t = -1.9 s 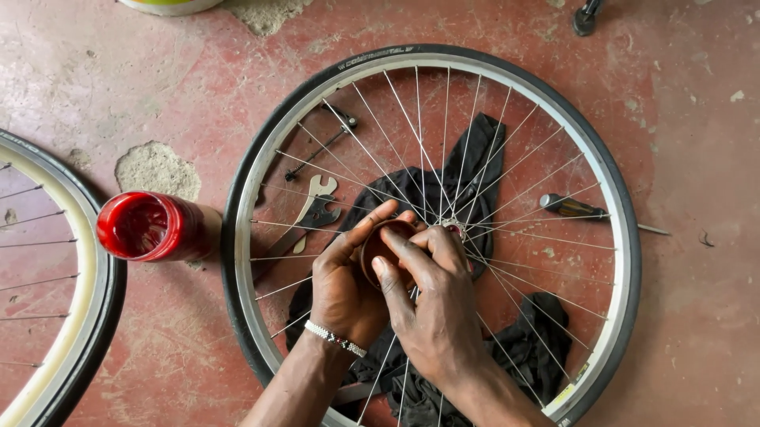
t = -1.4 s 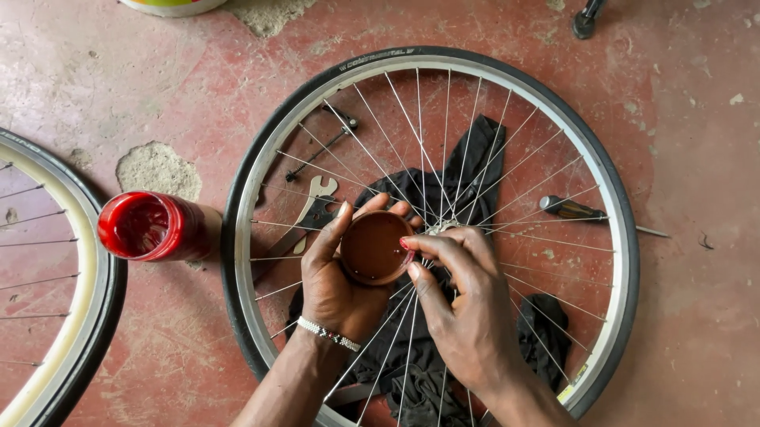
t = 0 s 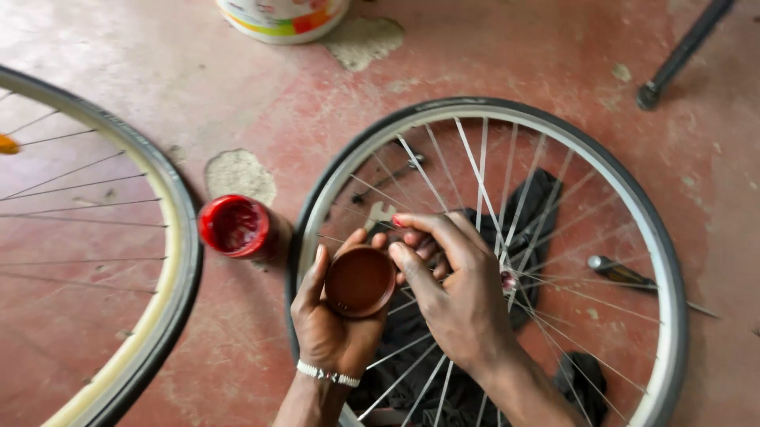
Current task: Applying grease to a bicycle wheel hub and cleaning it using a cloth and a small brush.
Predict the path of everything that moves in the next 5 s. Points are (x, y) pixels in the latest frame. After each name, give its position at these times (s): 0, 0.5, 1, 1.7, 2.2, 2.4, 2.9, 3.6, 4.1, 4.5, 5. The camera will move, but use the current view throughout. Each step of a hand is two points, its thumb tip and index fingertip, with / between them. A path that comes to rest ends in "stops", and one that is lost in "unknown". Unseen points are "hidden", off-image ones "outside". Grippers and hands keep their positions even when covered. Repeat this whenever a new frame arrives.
small round brown lid: (360, 281) (221, 305) (234, 293) (289, 274) (318, 284) (333, 283) (344, 283) (380, 333) (374, 278) (380, 251) (382, 286)
left hand: (323, 248)/(364, 233) (171, 281)/(214, 260) (182, 269)/(236, 248) (247, 250)/(289, 228) (281, 251)/(321, 235) (295, 250)/(334, 235) (308, 251)/(348, 239) (366, 275)/(387, 280) (361, 238)/(369, 245) (366, 211)/(383, 226) (369, 245)/(394, 247)
right hand: (396, 246)/(389, 218) (200, 266)/(212, 228) (252, 229)/(233, 214) (297, 316)/(265, 303) (360, 289)/(341, 274) (357, 309)/(331, 296) (354, 318)/(332, 309) (531, 266)/(522, 247) (535, 267)/(514, 262) (536, 277)/(509, 275) (530, 299)/(505, 273)

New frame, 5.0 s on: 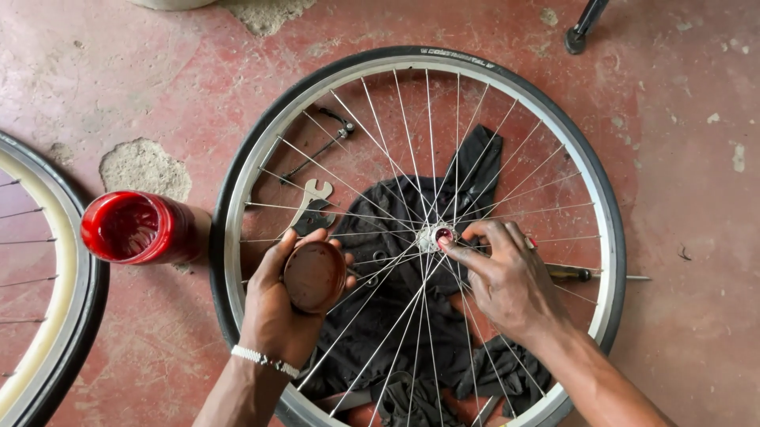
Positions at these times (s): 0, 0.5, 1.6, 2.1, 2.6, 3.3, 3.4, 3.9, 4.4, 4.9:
small round brown lid: (315, 276) (316, 284) (318, 286) (320, 288) (321, 290) (322, 292) (321, 292) (315, 299) (315, 312) (294, 306)
left hand: (292, 234)/(325, 232) (295, 239)/(325, 238) (295, 242)/(325, 239) (298, 247)/(326, 243) (297, 249)/(326, 245) (299, 250)/(327, 247) (298, 250)/(327, 247) (290, 259)/(321, 255) (282, 274)/(321, 269) (254, 262)/(301, 255)
right hand: (476, 265)/(448, 242) (465, 251)/(452, 232) (475, 246)/(455, 233) (466, 262)/(444, 242) (462, 269)/(448, 234) (472, 268)/(456, 230) (473, 270)/(456, 230) (464, 262)/(451, 253) (442, 283)/(467, 262) (422, 277)/(466, 276)

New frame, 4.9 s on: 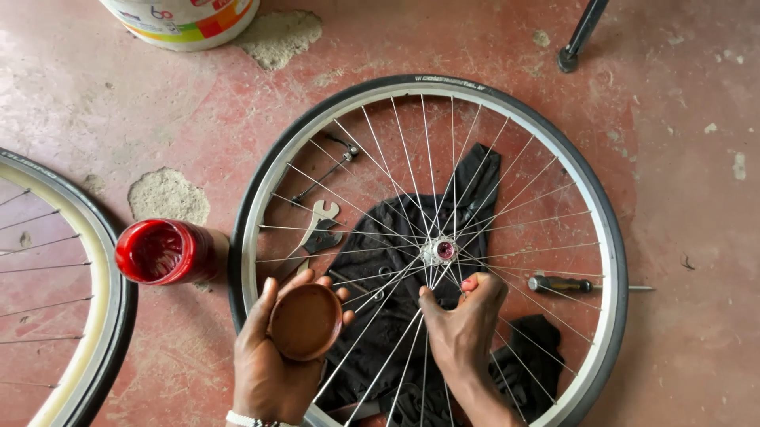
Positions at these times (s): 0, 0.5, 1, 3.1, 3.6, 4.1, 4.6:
small round brown lid: (305, 321) (254, 298) (277, 333) (282, 181) stops
bicycle wheel with silver rim: (432, 254) (502, 235) (558, 226) (578, 219) stops
large black cloth: (398, 285) (398, 285) (398, 285) (395, 297) (372, 328) (348, 336) (279, 384)
left hand: (269, 282)/(311, 273) (194, 252)/(262, 232) (238, 302)/(281, 294) (332, 404)/(329, 385) outside/(305, 424) outside/(339, 422) (214, 375)/(183, 370)
right hand: (424, 291)/(465, 290) (540, 225)/(587, 241) (643, 190)/(644, 231) outside/(451, 424) outside/(440, 403) (393, 378)/(394, 326) (403, 385)/(401, 372)

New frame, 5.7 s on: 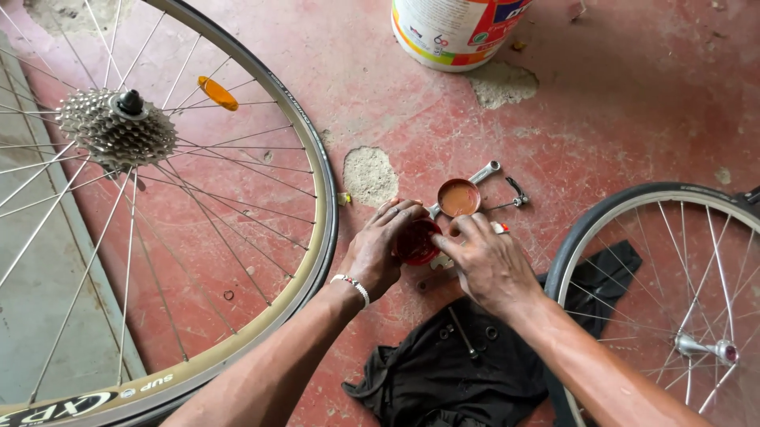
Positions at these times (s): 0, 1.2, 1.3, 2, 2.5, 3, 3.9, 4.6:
red grease jar: (417, 241) (430, 244) (430, 243) (431, 238) (434, 236) (434, 233) (438, 233) (443, 226)
left hand: (399, 262)/(427, 214) (413, 261)/(452, 213) (412, 257)/(451, 210) (419, 261)/(447, 207) (422, 260)/(448, 206) (422, 260)/(448, 205) (426, 255)/(448, 203) (430, 254)/(446, 199)
right hand: (456, 253)/(441, 248) (465, 259)/(452, 254) (466, 261)/(452, 253) (459, 282)/(436, 262) (450, 269)/(435, 256) (467, 269)/(447, 252) (464, 287)/(442, 260) (443, 280)/(447, 231)

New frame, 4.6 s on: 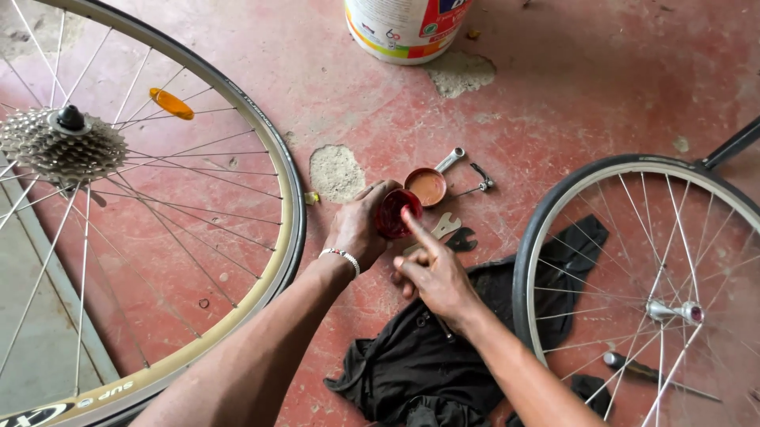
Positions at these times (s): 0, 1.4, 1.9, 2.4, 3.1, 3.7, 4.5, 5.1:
red grease jar: (397, 213) (374, 217) (374, 217) (374, 217) (374, 217) (374, 217) (374, 217) hidden
small crumpled black rag: (437, 414) hidden (566, 422) hidden hidden hidden hidden hidden
left hand: (392, 243)/(401, 188) (368, 241)/(338, 201) (652, 369)/(623, 370) unknown

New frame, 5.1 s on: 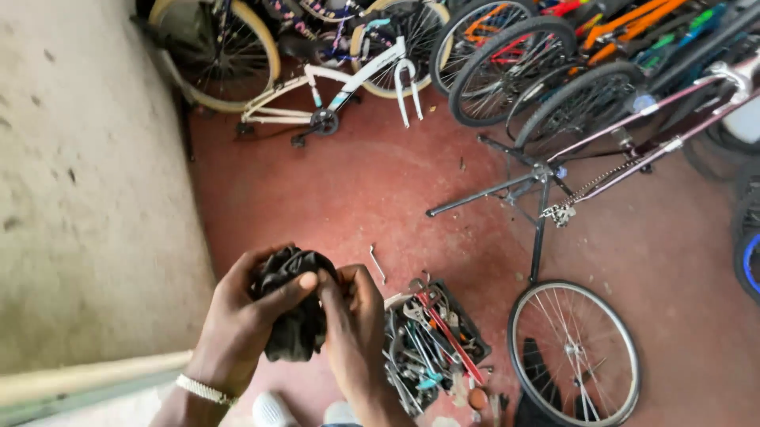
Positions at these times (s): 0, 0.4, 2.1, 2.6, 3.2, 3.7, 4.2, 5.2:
small crumpled black rag: (293, 302) (217, 157) hidden outside outside outside outside outside
small jar with gold lid: hidden hidden hidden hidden hidden outside outside (493, 286)
left hand: (307, 287)/(294, 264) (222, 124)/(224, 127) outside outside outside outside outside (546, 275)/(528, 288)
right hand: (322, 282)/(328, 303) (216, 152)/(261, 137) unknown

